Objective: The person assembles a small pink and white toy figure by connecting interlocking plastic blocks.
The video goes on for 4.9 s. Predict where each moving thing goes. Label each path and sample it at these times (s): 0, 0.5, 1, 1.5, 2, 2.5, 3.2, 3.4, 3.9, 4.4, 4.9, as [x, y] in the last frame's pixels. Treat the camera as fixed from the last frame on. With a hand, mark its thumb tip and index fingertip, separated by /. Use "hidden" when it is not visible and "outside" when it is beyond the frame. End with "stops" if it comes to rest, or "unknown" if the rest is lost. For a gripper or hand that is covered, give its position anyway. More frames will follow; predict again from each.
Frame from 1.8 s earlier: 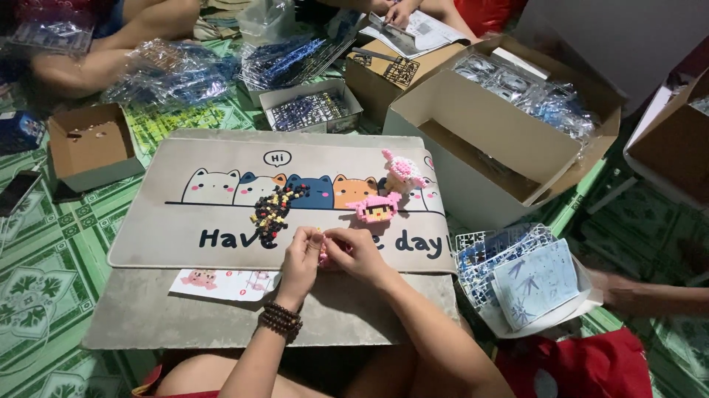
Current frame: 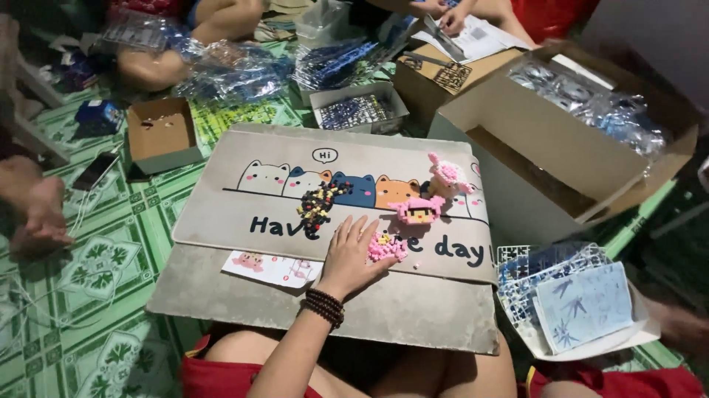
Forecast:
pink block figure head: [418, 211] [418, 211] [418, 211] [418, 211] [418, 211] [418, 211] [409, 209] [404, 207] [376, 222] [377, 208] [370, 215]
left hand: [401, 262]/[376, 222] [397, 263]/[373, 219] [392, 256]/[376, 221] [386, 245]/[380, 224] [382, 260]/[371, 218] [334, 220]/[348, 208] [372, 248]/[369, 231] [372, 243]/[366, 222] [366, 233]/[365, 217] [351, 229]/[352, 203] [346, 223]/[350, 213]

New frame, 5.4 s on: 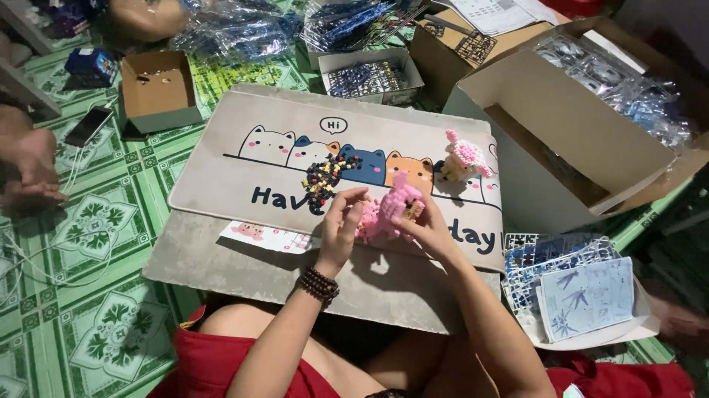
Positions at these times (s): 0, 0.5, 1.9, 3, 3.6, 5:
pink block figure head: [401, 207] [391, 218] [411, 180] stops
left hand: [362, 203]/[369, 190] [363, 208]/[369, 202] [382, 210]/[381, 207] [377, 213]/[378, 210] [372, 210]/[378, 207] [380, 211]/[373, 215]
right hand: [394, 223]/[404, 187] [393, 239]/[381, 203] [381, 213]/[378, 203] [380, 215]/[377, 208] [388, 209]/[382, 198] [386, 215]/[384, 210]

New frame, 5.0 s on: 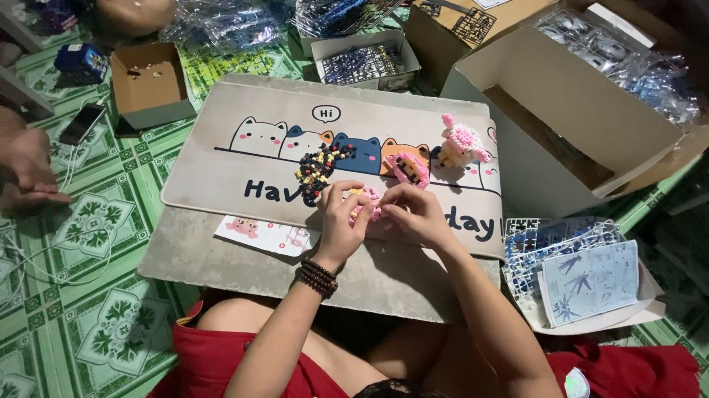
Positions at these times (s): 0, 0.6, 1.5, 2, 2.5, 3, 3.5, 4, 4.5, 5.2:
pink block figure head: [408, 169] [408, 169] [407, 171] [402, 184] [392, 206] [388, 211] [392, 196] [402, 187] [395, 185] [401, 181]
left hand: [376, 203]/[369, 207] [374, 201]/[369, 207] [376, 211]/[375, 204] [375, 203]/[362, 180] [369, 209]/[364, 196] [360, 202]/[361, 206] [358, 196]/[356, 201] [348, 191]/[347, 198] [343, 187]/[345, 195] [377, 208]/[377, 191]
right hand: [383, 207]/[381, 202] [386, 210]/[384, 205] [397, 187]/[423, 151] [395, 195]/[404, 171] [382, 218]/[387, 188] [373, 222]/[385, 188] [383, 196]/[393, 181] [403, 181]/[414, 174] [398, 195]/[393, 171] [384, 201]/[385, 184]

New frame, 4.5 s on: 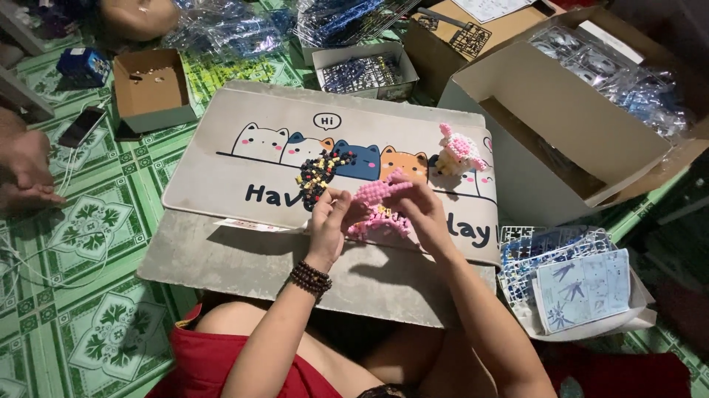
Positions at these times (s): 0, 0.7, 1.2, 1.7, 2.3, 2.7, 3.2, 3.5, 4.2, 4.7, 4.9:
flat pink block section: [374, 193] [386, 200] [386, 202] [382, 198] [380, 208] [373, 206] [372, 209] [357, 207] [358, 212] stops
left hand: [345, 190]/[347, 198] [378, 211]/[379, 195] [377, 213]/[375, 203] [380, 211]/[381, 194] [384, 216]/[378, 205] [386, 216]/[376, 215] [378, 209]/[361, 189] [361, 199]/[344, 179] [353, 197]/[341, 177] stops
right hand: [399, 199]/[394, 176] [385, 205]/[386, 188] [385, 204]/[384, 191] [393, 199]/[385, 190] [393, 206]/[384, 199] [395, 200]/[390, 194] [391, 197]/[386, 193] [444, 177]/[444, 176] [441, 186]/[439, 187] [418, 229]/[421, 215] [422, 269]/[421, 231]

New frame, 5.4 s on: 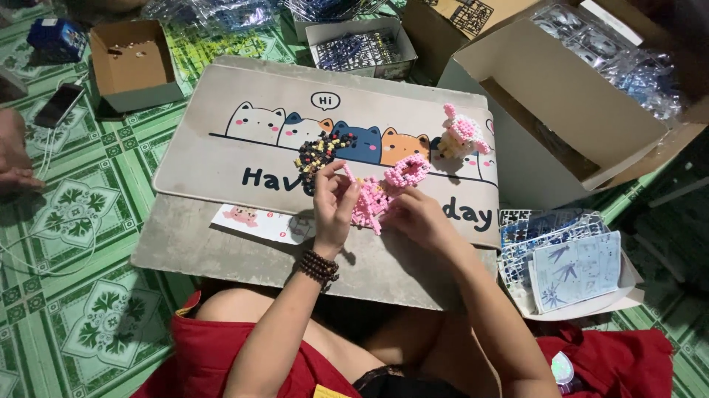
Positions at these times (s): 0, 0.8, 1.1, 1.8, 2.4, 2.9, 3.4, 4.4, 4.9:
flat pink block section: [363, 199] [371, 193] [389, 198] [402, 191] [402, 186] [399, 193] [401, 184] [391, 187] [384, 186]
left hand: [358, 184]/[346, 163] [353, 179]/[359, 168] [355, 179]/[367, 189] [371, 192]/[371, 191] [367, 215]/[375, 200] [371, 190]/[371, 196] [369, 191]/[377, 185] [370, 188]/[369, 198] [361, 182]/[362, 201]
right hand: [388, 222]/[391, 210] [390, 200]/[377, 181] [433, 167]/[406, 158] [385, 195]/[385, 187] [393, 183]/[388, 179] [377, 198]/[381, 198] [397, 178]/[394, 190] [389, 185]/[383, 191] [378, 202]/[377, 169]

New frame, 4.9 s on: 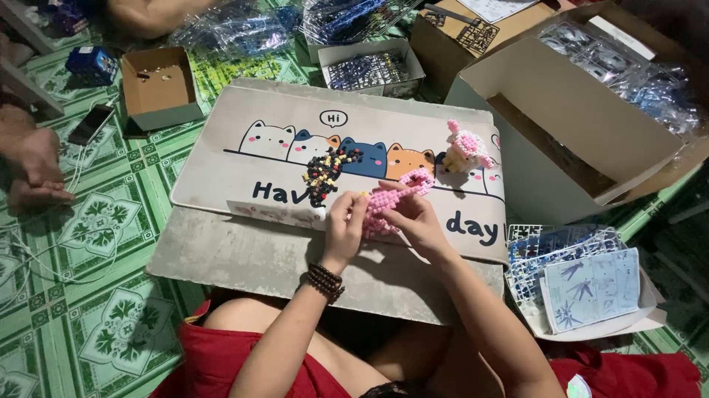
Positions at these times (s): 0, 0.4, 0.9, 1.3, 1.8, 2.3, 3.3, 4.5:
flat pink block section: [388, 199] [378, 206] [381, 204] [375, 208] stops
left hand: [365, 196]/[367, 214] [382, 209]/[379, 196] [380, 206]/[375, 197] [374, 210]/[378, 199] [363, 197]/[372, 196] [371, 202]/[371, 200] [379, 205]/[381, 207] [371, 203]/[368, 208]
right hand: [382, 215]/[381, 183] [383, 217]/[385, 187] [382, 217]/[382, 184] [381, 218]/[377, 189] [387, 208]/[380, 219] [379, 219]/[378, 204] [382, 207]/[377, 215] [380, 219]/[376, 220]

